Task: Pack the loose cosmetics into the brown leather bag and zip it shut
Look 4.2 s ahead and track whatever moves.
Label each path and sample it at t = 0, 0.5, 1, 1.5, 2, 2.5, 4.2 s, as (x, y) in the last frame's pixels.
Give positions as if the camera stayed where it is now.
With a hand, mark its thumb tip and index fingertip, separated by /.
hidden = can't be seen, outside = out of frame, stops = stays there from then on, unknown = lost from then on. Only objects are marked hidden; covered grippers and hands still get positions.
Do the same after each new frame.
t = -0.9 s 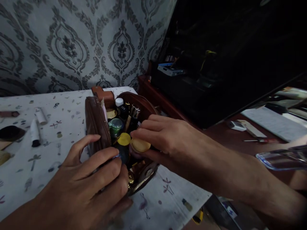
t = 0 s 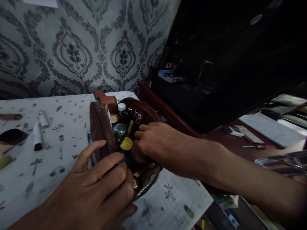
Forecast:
left hand: (136, 194)/(131, 185) (136, 191)/(132, 181) (136, 194)/(132, 183) (137, 194)/(132, 181) (138, 195)/(133, 179) (136, 199)/(135, 175) (20, 152)/(11, 136)
right hand: (146, 150)/(144, 155) (148, 149)/(147, 155) (146, 149)/(147, 156) (143, 152)/(147, 159) (144, 150)/(148, 159) (153, 151)/(155, 162) outside

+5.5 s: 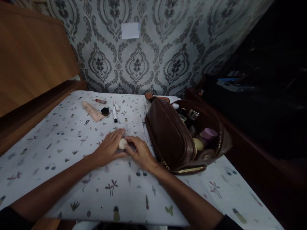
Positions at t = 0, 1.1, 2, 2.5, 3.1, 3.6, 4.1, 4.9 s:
small white jar with yellow lid: (123, 144) (122, 142) (124, 143) (127, 145) (133, 141) (141, 137) (168, 120) (206, 99)
left hand: (128, 154)/(127, 132) (121, 144)/(122, 143) (123, 147)/(124, 138) (122, 148)/(123, 139) (126, 144)/(126, 134) (132, 139)/(132, 131) (152, 122)/(146, 110) (196, 102)/(188, 99)
right hand: (125, 146)/(122, 140) (121, 148)/(123, 140) (125, 141)/(123, 144) (127, 139)/(125, 147) (125, 139)/(123, 136) (133, 131)/(128, 133) (136, 129)/(131, 138) (132, 137)/(132, 143)

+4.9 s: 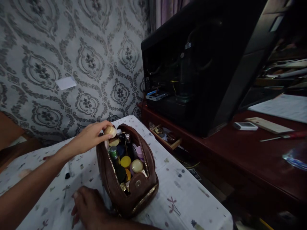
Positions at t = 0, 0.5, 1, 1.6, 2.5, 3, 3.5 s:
small white jar with yellow lid: (110, 132) (110, 138) (110, 139) (112, 137) stops
left hand: (113, 134)/(112, 129) (110, 140)/(109, 137) (109, 141)/(111, 137) (113, 138)/(111, 136) (117, 141)/(115, 137) unknown
right hand: (76, 195)/(73, 205) (75, 195)/(73, 207) (74, 197)/(73, 211) (73, 198)/(71, 213) (73, 199)/(70, 215) (73, 199)/(67, 216) (72, 201)/(70, 214)

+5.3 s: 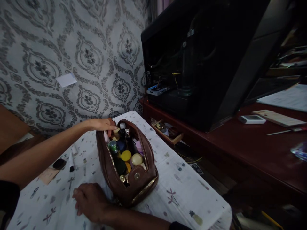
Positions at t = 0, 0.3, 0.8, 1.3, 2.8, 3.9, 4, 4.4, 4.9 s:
small jar with black lid: (59, 164) (59, 164) (59, 164) (59, 164) (56, 180) (77, 190) (76, 191) (78, 194) (77, 195)
left hand: (120, 130)/(109, 136) (121, 127)/(110, 136) (112, 118)/(108, 128) (73, 143)/(73, 148) (56, 183)/(59, 175) (82, 195)/(81, 182) (81, 197)/(81, 181) (80, 199)/(81, 183) (79, 200)/(79, 189)
right hand: (75, 192)/(75, 205) (75, 192)/(74, 205) (75, 191)/(71, 204) (75, 188)/(71, 201) (69, 192)/(72, 199) (75, 194)/(78, 184) (76, 195)/(78, 184) (73, 203)/(76, 190) (73, 202)/(77, 194)

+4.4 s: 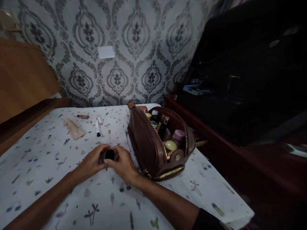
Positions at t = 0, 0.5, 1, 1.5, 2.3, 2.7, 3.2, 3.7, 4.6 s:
small jar with black lid: (110, 155) (110, 156) (110, 156) (106, 155) (135, 134) (163, 113) (156, 117) (162, 119) (179, 123)
right hand: (106, 160)/(108, 152) (106, 160)/(109, 155) (105, 164)/(110, 147) (104, 164)/(109, 144) (107, 162)/(109, 146) (107, 163)/(107, 151) (106, 162)/(106, 154) (172, 118)/(163, 114) (175, 125)/(175, 119)

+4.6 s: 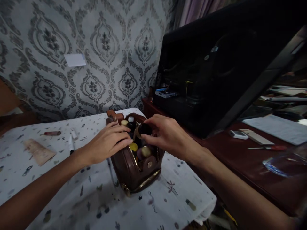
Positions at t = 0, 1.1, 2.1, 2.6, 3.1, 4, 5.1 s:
left hand: (132, 139)/(131, 144) (127, 138)/(129, 144) (125, 139)/(128, 143) (126, 138)/(129, 143) (125, 138)/(128, 142) stops
right hand: (142, 133)/(142, 127) (141, 143)/(138, 144) (137, 147)/(137, 146) (140, 152)/(138, 151) unknown

